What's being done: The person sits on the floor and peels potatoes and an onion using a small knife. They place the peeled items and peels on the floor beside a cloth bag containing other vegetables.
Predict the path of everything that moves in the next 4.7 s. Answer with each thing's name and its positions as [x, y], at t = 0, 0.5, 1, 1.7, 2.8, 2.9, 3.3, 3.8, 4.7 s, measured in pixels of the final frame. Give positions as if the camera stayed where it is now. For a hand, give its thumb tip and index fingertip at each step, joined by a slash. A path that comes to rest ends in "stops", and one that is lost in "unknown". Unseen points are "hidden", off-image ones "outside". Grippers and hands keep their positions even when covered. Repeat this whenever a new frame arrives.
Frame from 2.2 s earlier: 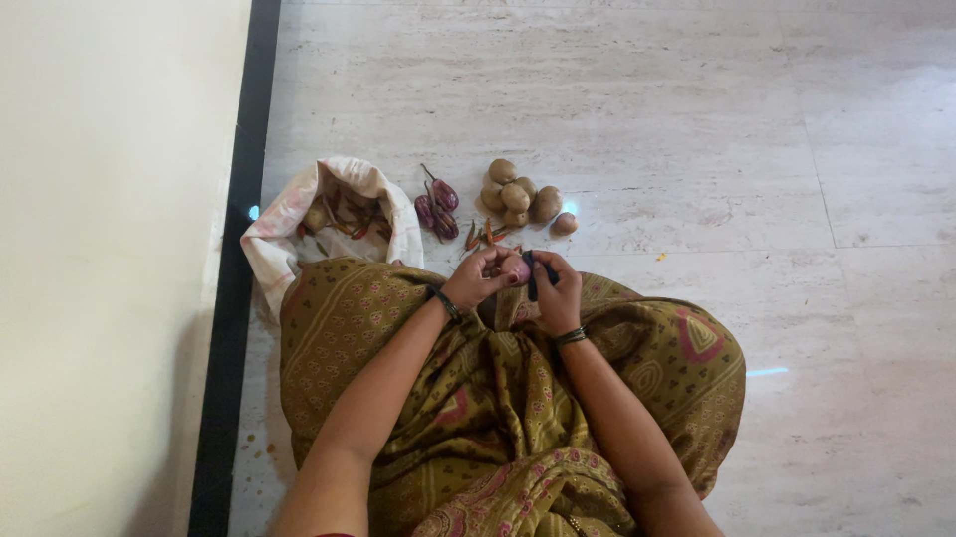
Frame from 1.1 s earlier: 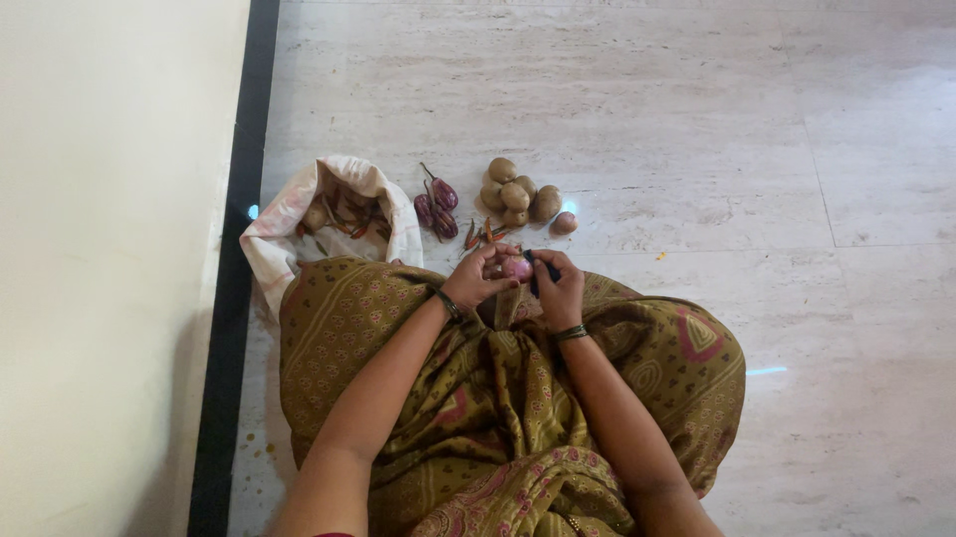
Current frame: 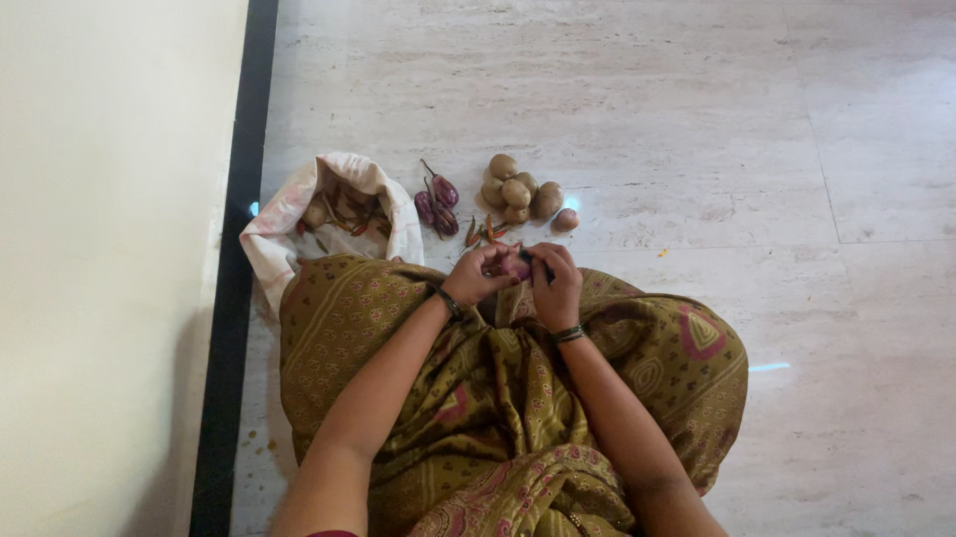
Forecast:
small dark blue peeling knife: [539, 265] [537, 265] [529, 269] [540, 266] [523, 267] [526, 271] [531, 270] [535, 273] [527, 281]
left hand: [516, 279]/[517, 255] [514, 278]/[513, 253] [514, 278]/[515, 249] [516, 284]/[517, 251] [505, 259]/[510, 238] [503, 259]/[509, 236] [512, 268]/[521, 246] [510, 262]/[519, 242] [514, 282]/[514, 250]
right hand: [538, 257]/[534, 249] [537, 258]/[532, 248] [534, 265]/[524, 254] [536, 258]/[531, 250] [521, 268]/[519, 262] [526, 270]/[524, 266] [533, 265]/[527, 259] [535, 260]/[533, 257] [534, 278]/[526, 261]

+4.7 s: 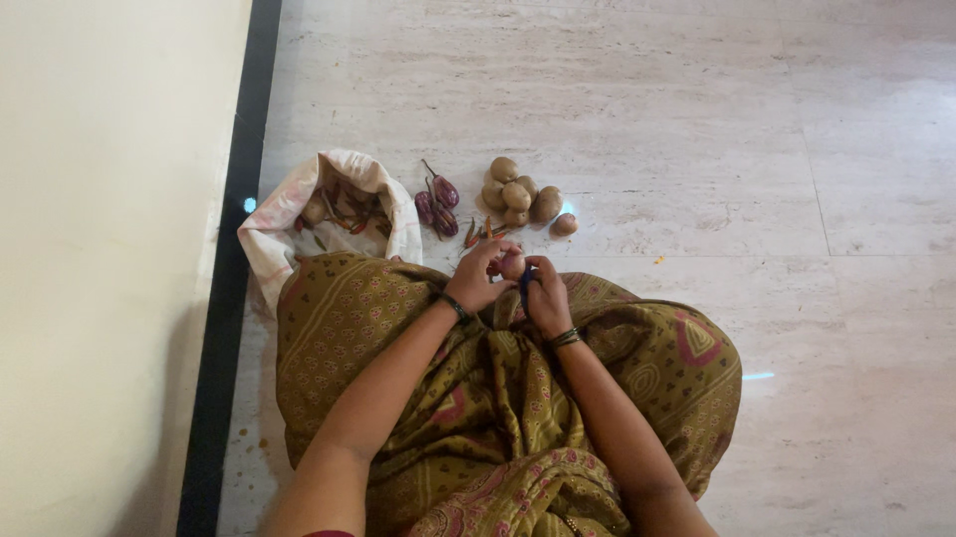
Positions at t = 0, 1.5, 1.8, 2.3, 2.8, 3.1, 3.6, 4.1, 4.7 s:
small red onion: [512, 265] [590, 232] [586, 232] [591, 236] stops
small dark blue peeling knife: [527, 283] hidden hidden hidden [622, 214] [618, 223] [596, 248] [581, 255] [517, 300]
light brown potato: [312, 210] [312, 210] [312, 210] [312, 210] hidden hidden hidden [466, 250] [496, 310]
left hand: [515, 284]/[516, 253] [469, 236]/[464, 224] [471, 238]/[466, 227] [464, 233]/[458, 221] [353, 203]/[355, 213] [351, 198]/[343, 204] [384, 213]/[366, 211] [468, 236]/[475, 239] [484, 275]/[500, 289]
right hand: [534, 281]/[527, 264] [577, 246]/[602, 232] [554, 235]/[589, 212] [558, 237]/[579, 224] [598, 207]/[612, 208] [592, 219]/[608, 217] [594, 238]/[593, 224] [583, 246]/[578, 232] [511, 298]/[515, 285]

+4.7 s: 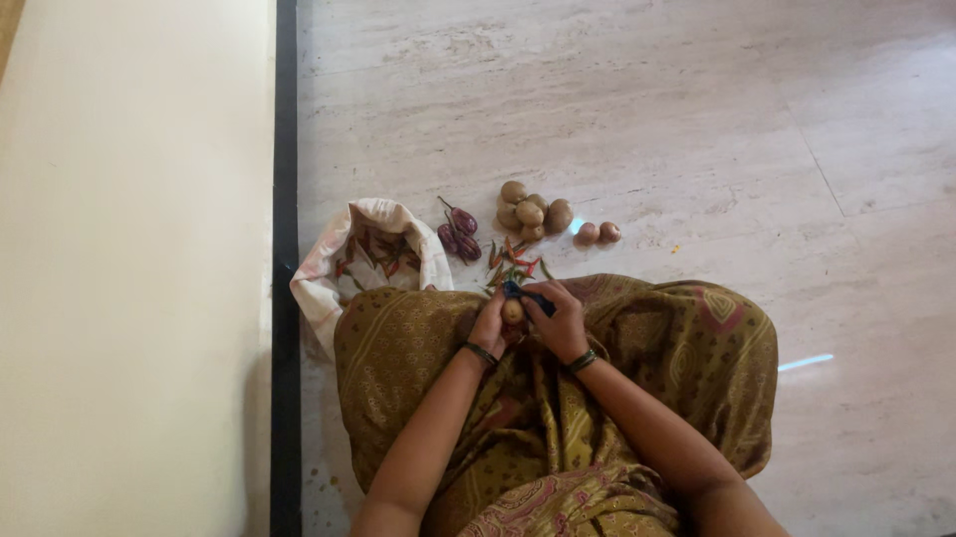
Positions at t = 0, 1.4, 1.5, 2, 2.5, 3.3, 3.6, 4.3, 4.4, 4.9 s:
small dark blue peeling knife: [530, 298] [519, 321] [521, 317] [518, 321] [517, 322] [531, 303] [518, 319] stops
right hand: [524, 298]/[527, 286] [511, 322]/[509, 312] [514, 316]/[514, 308] [509, 323]/[509, 314] [510, 323]/[511, 315] [524, 299]/[527, 294] [512, 318]/[513, 310] [505, 325]/[504, 316] [508, 318]/[507, 308] [509, 317]/[510, 309]

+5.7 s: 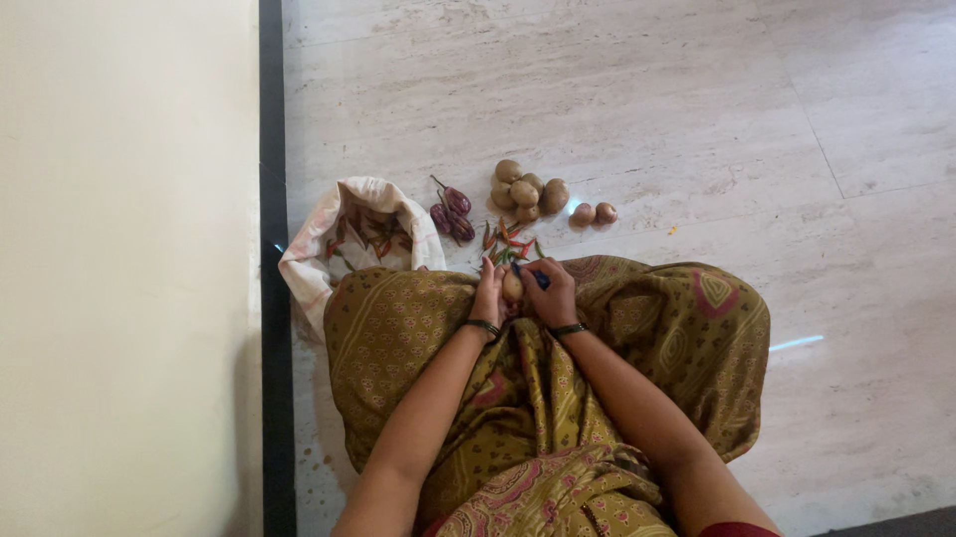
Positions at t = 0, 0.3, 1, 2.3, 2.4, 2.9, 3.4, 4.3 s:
small dark blue peeling knife: [533, 276] [514, 288] [520, 282] [537, 273] [536, 276] [539, 274] [541, 271] [529, 283]
right hand: [524, 270]/[528, 267] [507, 293]/[508, 284] [512, 283]/[513, 275] [528, 270]/[530, 263] [528, 273]/[530, 265] [530, 271]/[533, 265] [531, 269]/[532, 257] [523, 282]/[523, 274]

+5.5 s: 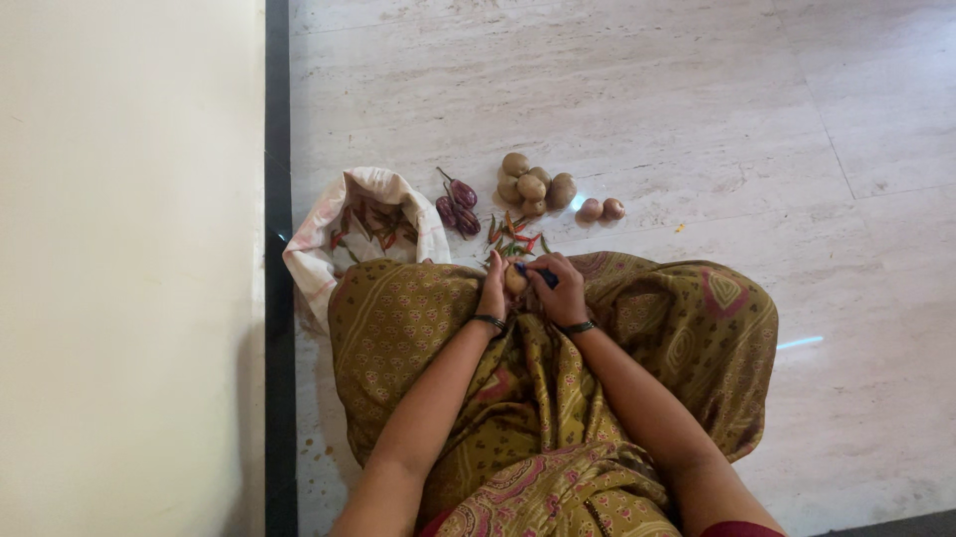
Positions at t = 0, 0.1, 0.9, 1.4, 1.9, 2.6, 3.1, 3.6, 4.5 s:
small dark blue peeling knife: [538, 274] [541, 272] [525, 286] [530, 279] [537, 274] [522, 293] [526, 287] [534, 275] [537, 273]
left hand: [490, 254]/[521, 263] [492, 253]/[521, 263] [485, 250]/[511, 260] [490, 254]/[515, 263] [497, 259]/[521, 271] [493, 255]/[519, 260] [493, 256]/[518, 263] [491, 256]/[518, 265] [502, 269]/[515, 269]
right hand: [532, 272]/[534, 264] [532, 271]/[533, 265] [519, 288]/[520, 278] [524, 280]/[528, 272] [530, 273]/[533, 266] [514, 292]/[516, 283] [520, 287]/[522, 277] [527, 275]/[530, 267] [526, 269]/[528, 263]

